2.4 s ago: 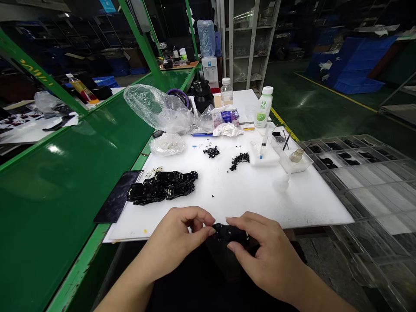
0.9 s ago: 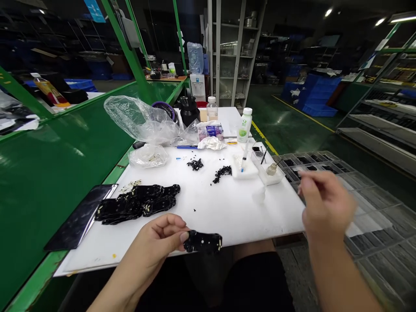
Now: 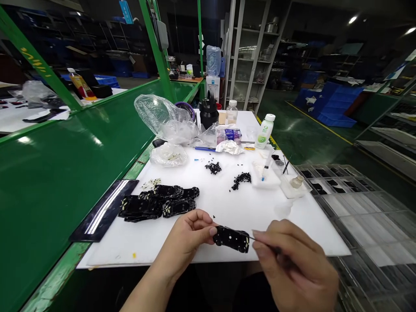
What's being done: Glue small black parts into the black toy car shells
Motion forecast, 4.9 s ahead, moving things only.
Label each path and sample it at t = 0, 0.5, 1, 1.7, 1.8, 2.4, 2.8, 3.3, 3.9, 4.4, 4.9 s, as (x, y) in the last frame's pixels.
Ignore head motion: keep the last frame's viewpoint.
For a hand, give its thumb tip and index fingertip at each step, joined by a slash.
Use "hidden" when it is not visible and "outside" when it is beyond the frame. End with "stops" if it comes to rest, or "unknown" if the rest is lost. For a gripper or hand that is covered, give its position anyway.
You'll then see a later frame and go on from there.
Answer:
black toy car shell: (231, 238) (228, 239) (230, 240) (241, 245) (245, 246) (249, 248) (258, 239) (258, 234) (259, 230) (260, 228) (264, 234)
thin glue applicator stick: (249, 237) (228, 234) (348, 174) hidden hidden hidden hidden hidden hidden hidden hidden
small black part: (214, 217) (214, 217) (214, 217) hidden hidden hidden hidden hidden (221, 218) (220, 227) (234, 217)
left hand: (219, 228)/(211, 224) (217, 230)/(210, 224) (218, 228)/(210, 224) (226, 230)/(216, 226) (232, 232)/(221, 229) (234, 234)/(228, 233) (215, 219)/(215, 218) (212, 216)/(218, 221) (225, 218)/(226, 216) (223, 226)/(218, 224) (238, 218)/(234, 216)
right hand: (260, 248)/(255, 240) (239, 244)/(231, 236) (354, 179)/(351, 178) (285, 251)/(284, 212) (259, 275)/(260, 229) (260, 265)/(258, 237) (265, 256)/(263, 229) (265, 248)/(263, 222) (268, 247)/(265, 221) (267, 245)/(266, 220) (268, 252)/(273, 227)

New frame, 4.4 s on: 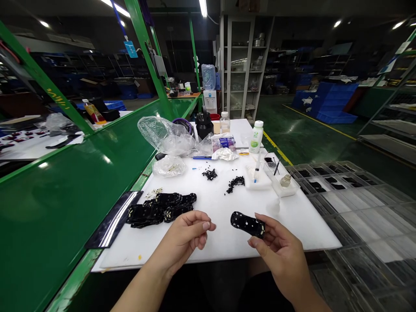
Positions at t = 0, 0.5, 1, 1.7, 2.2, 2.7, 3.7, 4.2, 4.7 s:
black toy car shell: (248, 224) (248, 227) (245, 230) (241, 232) (238, 233) (240, 234) (240, 227) (241, 229) (238, 232)
small black part: (212, 225) (224, 216) (228, 216) hidden hidden hidden hidden hidden hidden
left hand: (212, 223)/(209, 222) (224, 215)/(223, 214) (228, 216)/(227, 214) (228, 218)/(223, 216) (226, 218)/(221, 217) (229, 218)/(223, 216) (227, 213)/(226, 215) (228, 218)/(226, 221) (225, 222)/(223, 224)
right hand: (253, 239)/(254, 217) (253, 244)/(256, 221) (248, 248)/(252, 231) (244, 249)/(248, 232) (242, 248)/(245, 234) (243, 250)/(246, 235) (239, 243)/(245, 227) (242, 245)/(246, 226) (242, 247)/(244, 227)

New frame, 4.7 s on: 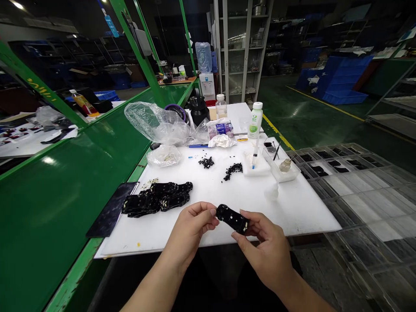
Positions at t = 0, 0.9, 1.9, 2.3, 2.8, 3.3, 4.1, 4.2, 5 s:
black toy car shell: (232, 219) (237, 216) (251, 214) (251, 214) (249, 214) (244, 218) (247, 215) (249, 215) (239, 224)
left hand: (219, 210)/(217, 212) (220, 208)/(217, 212) (206, 168)/(210, 169) (209, 166)/(210, 171) (204, 219)/(209, 223) (202, 218)/(203, 221) (209, 214)/(213, 218) (211, 211)/(215, 215) (223, 206)/(225, 212)
right hand: (236, 234)/(238, 214) (241, 229)/(243, 211) (256, 224)/(257, 209) (257, 224)/(256, 208) (255, 224)/(255, 207) (250, 230)/(250, 211) (251, 228)/(254, 208) (252, 229)/(256, 210) (243, 242)/(247, 227)

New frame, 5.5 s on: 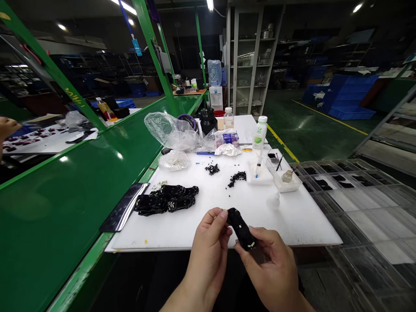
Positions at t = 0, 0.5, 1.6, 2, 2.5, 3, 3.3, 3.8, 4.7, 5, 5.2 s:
black toy car shell: (241, 229) (241, 229) (215, 217) (214, 219) (214, 219) (216, 223) stops
thin glue applicator stick: hidden hidden (314, 162) (213, 211) (209, 212) (311, 165) (298, 164) (291, 170) (290, 170) (328, 161) (237, 207)
left hand: (227, 211)/(224, 216) (229, 213)/(220, 214) (208, 203)/(203, 204) (207, 204)/(203, 207) (208, 205)/(203, 207) (213, 206)/(210, 208) (213, 206)/(211, 205) (211, 208)/(212, 206) stops
right hand: (242, 246)/(247, 234) (240, 246)/(245, 231) (309, 164)/(315, 166) (221, 217)/(214, 213) (216, 217)/(209, 214) (317, 165)/(320, 168) (301, 165)/(304, 168) (292, 170)/(293, 171) (291, 168)/(293, 171) (327, 161)/(332, 161) (251, 213)/(250, 210)

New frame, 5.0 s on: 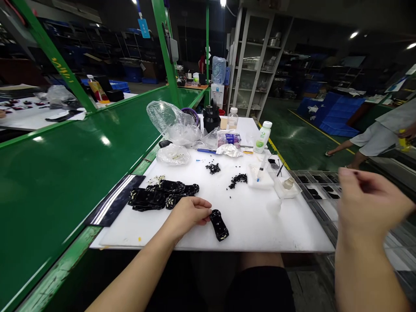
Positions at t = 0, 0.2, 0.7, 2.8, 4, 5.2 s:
thin glue applicator stick: (335, 172) (249, 211) (220, 220) hidden hidden hidden
right hand: (336, 172)/(338, 173) (264, 217)/(263, 215) (226, 224)/(221, 222) unknown

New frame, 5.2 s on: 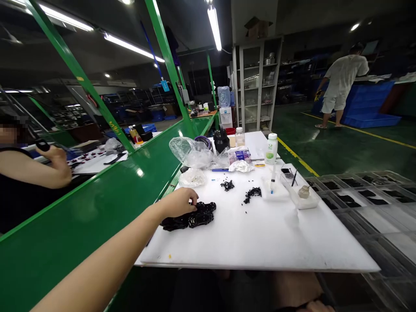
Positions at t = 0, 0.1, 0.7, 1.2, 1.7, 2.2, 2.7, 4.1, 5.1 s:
black toy car shell: (197, 206) (197, 200) (226, 222) (225, 228) (226, 229) (226, 229) (226, 229) (228, 232) (234, 235)
small black part: (246, 213) (246, 213) (246, 210) (241, 219) (230, 237) (226, 240) (223, 244) hidden hidden
left hand: (197, 206)/(194, 206) (198, 203)/(192, 206) (227, 218)/(231, 211) (222, 229)/(229, 221) (223, 240)/(232, 235) (221, 239)/(227, 240) (217, 246)/(224, 248) (197, 239)/(204, 245) (216, 226)/(215, 232)

